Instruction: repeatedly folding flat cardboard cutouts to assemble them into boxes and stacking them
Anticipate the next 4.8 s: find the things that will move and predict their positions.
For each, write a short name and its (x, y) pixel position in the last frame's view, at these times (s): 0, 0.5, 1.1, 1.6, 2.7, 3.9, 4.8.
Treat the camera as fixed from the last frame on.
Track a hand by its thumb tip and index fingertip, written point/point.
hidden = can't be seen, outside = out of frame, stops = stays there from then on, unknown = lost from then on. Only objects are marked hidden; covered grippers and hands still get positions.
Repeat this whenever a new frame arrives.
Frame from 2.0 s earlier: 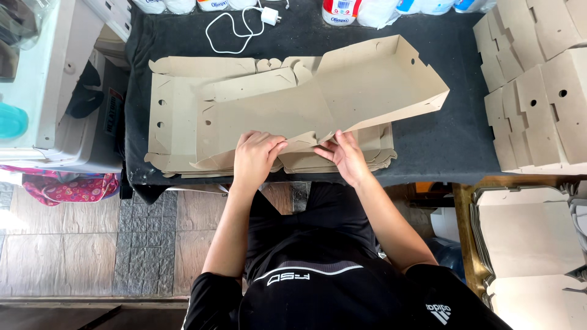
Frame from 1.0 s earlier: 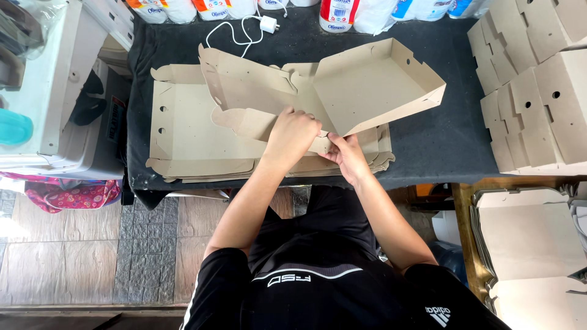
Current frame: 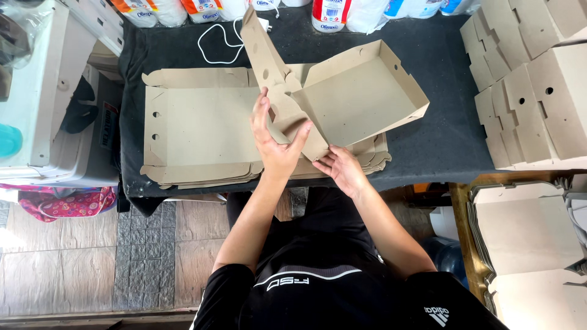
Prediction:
brown cardboard pizza box: (323, 96) (330, 93) (336, 94) (338, 94) (335, 98) (335, 116) (336, 117)
left hand: (309, 122)/(265, 100) (323, 133)/(313, 118) (333, 141)/(327, 127) (333, 144)/(324, 128) (329, 146)/(315, 129) (325, 177)/(314, 162) (327, 176)/(317, 159)
right hand: (331, 146)/(323, 146) (331, 161)/(323, 159) (338, 134)/(340, 117) (340, 143)/(345, 130) (325, 152)/(321, 132) (333, 64)/(330, 39) (335, 69)/(336, 55)

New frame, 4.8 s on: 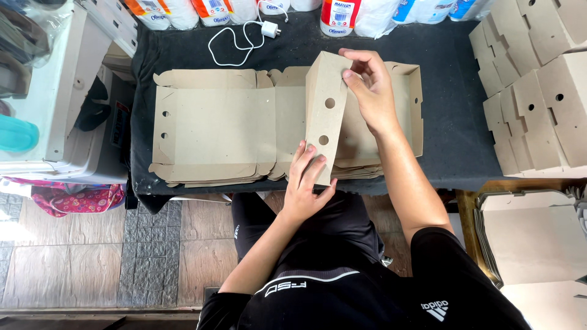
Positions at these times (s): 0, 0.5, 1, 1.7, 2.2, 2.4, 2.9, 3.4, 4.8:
brown cardboard pizza box: (344, 117) (341, 115) (331, 115) (314, 121) (312, 126) (313, 127) (316, 126) (324, 121) (326, 113)
left hand: (333, 177)/(324, 160) (328, 168)/(314, 153) (307, 164)/(286, 146) (268, 190)/(250, 180) (257, 198)/(237, 187) (256, 199)/(236, 188) (255, 196)/(230, 186) (252, 184)/(236, 180) (261, 176)/(237, 164)
right hand: (345, 70)/(345, 57) (362, 72)/(363, 59) (354, 99)/(355, 86) (294, 77)/(309, 69) (306, 69)/(307, 64) (306, 68)/(304, 65) (310, 65)/(306, 66) (325, 55)/(308, 56) (323, 62)/(306, 57)

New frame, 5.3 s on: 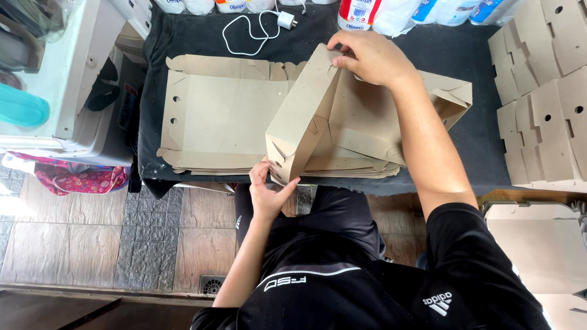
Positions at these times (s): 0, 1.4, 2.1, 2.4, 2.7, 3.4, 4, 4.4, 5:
brown cardboard pizza box: (344, 110) (355, 106) (368, 106) (357, 102) (345, 99) (339, 91) (339, 88) (328, 88) (339, 100)
left hand: (296, 180)/(268, 164) (306, 174)/(281, 154) (315, 168)/(291, 136) (338, 166)/(309, 127) (342, 157)/(317, 121) (335, 151)/(312, 120) (340, 157)/(318, 122) (336, 155)/(303, 126) (319, 151)/(295, 132)
right hand: (336, 59)/(332, 51) (441, 55)/(439, 42) (441, 117)/(433, 102) (406, 127)/(405, 96) (387, 128)/(384, 101) (349, 151)/(355, 126) (338, 158)/(343, 130) (335, 171)/(332, 139) (355, 176)/(360, 160)

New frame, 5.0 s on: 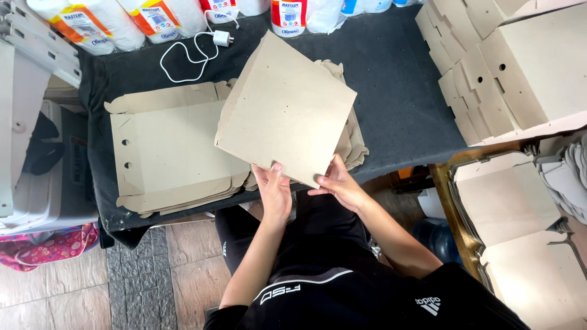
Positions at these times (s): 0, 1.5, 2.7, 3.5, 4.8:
brown cardboard pizza box: (286, 108) outside (577, 74) stops
flat cardboard box cutout: (202, 147) (202, 147) (202, 147) (233, 138) (248, 147)
left hand: (279, 163)/(253, 148) (375, 180)/(378, 168) (333, 171)/(337, 166) (299, 152)/(300, 150) (307, 184)/(312, 183)
right hand: (319, 178)/(321, 161) outside (438, 134)/(440, 130) (352, 141)/(355, 130) (355, 97)/(353, 89)

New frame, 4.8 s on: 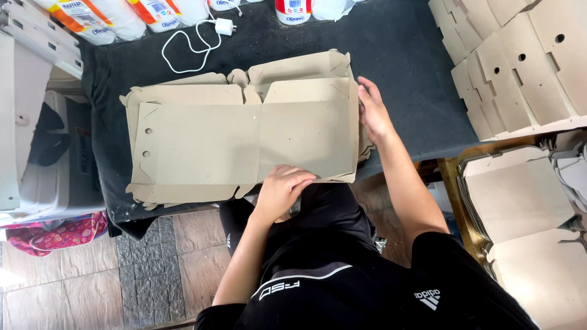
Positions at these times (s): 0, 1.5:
left hand: (311, 180)/(317, 178) (319, 167)/(324, 164)
right hand: (363, 88)/(361, 80) (373, 92)/(365, 103)

